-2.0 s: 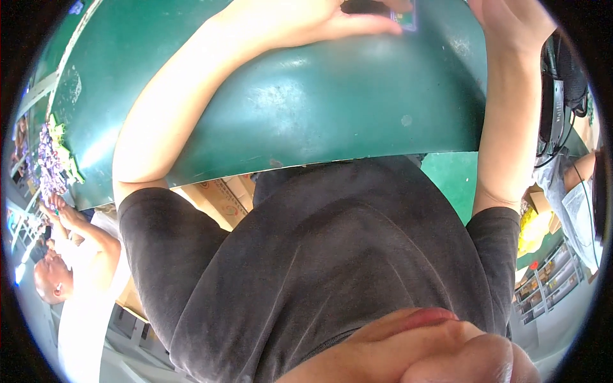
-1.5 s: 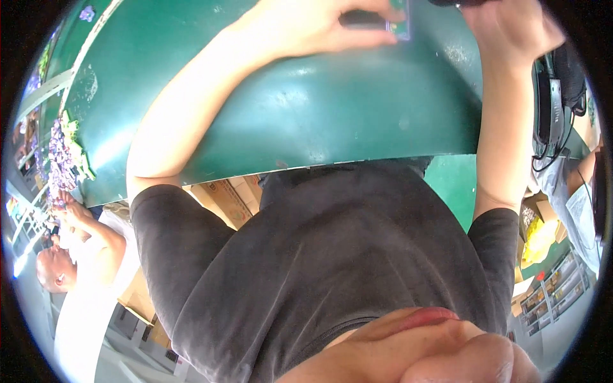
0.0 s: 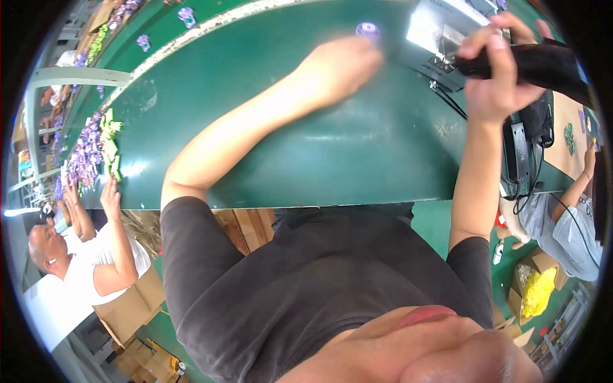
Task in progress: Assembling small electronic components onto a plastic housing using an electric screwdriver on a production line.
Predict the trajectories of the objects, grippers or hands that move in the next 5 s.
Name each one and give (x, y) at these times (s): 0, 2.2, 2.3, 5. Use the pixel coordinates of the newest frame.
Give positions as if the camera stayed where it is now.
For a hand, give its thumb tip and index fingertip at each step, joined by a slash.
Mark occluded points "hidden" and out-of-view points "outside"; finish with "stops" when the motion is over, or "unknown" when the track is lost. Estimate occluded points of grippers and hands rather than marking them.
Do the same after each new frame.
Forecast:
black electric screwdriver: (525, 65) (431, 28) (435, 27) hidden
left hand: (367, 66)/(367, 60) (333, 3)/outside outside outside
right hand: (486, 35)/(518, 10) (417, 50)/(427, 7) (408, 44)/(422, 7) unknown

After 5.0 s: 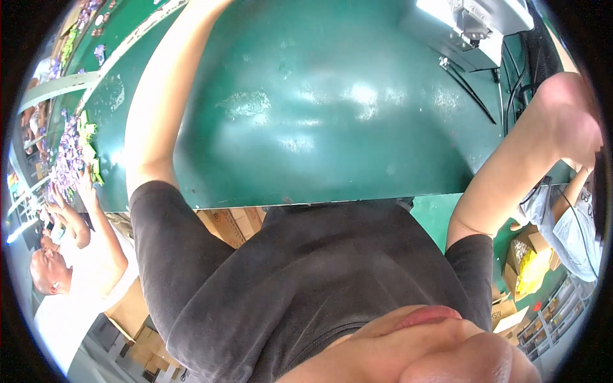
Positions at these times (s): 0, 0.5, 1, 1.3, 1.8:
black electric screwdriver: hidden hidden hidden (484, 46) (450, 41)
purple plastic housing with circuit board: hidden hidden (388, 43) (388, 53) (389, 57)
left hand: outside outside (379, 89)/(384, 80) (372, 70)/(380, 50) (382, 88)/(385, 65)

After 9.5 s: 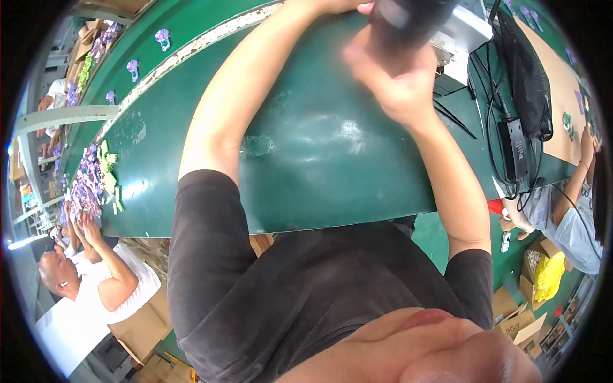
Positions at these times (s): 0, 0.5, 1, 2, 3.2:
black electric screwdriver: (407, 19) (409, 20) (485, 43) (421, 63) (427, 49)
purple plastic housing with circuit board: hidden hidden hidden (370, 98) (342, 69)
left hand: (379, 4)/outside outside outside (363, 118)/(365, 102) (344, 93)/(348, 70)
right hand: (351, 54)/(362, 14) (347, 51)/(357, 11) (463, 17)/outside (399, 31)/outside (368, 45)/(388, 16)

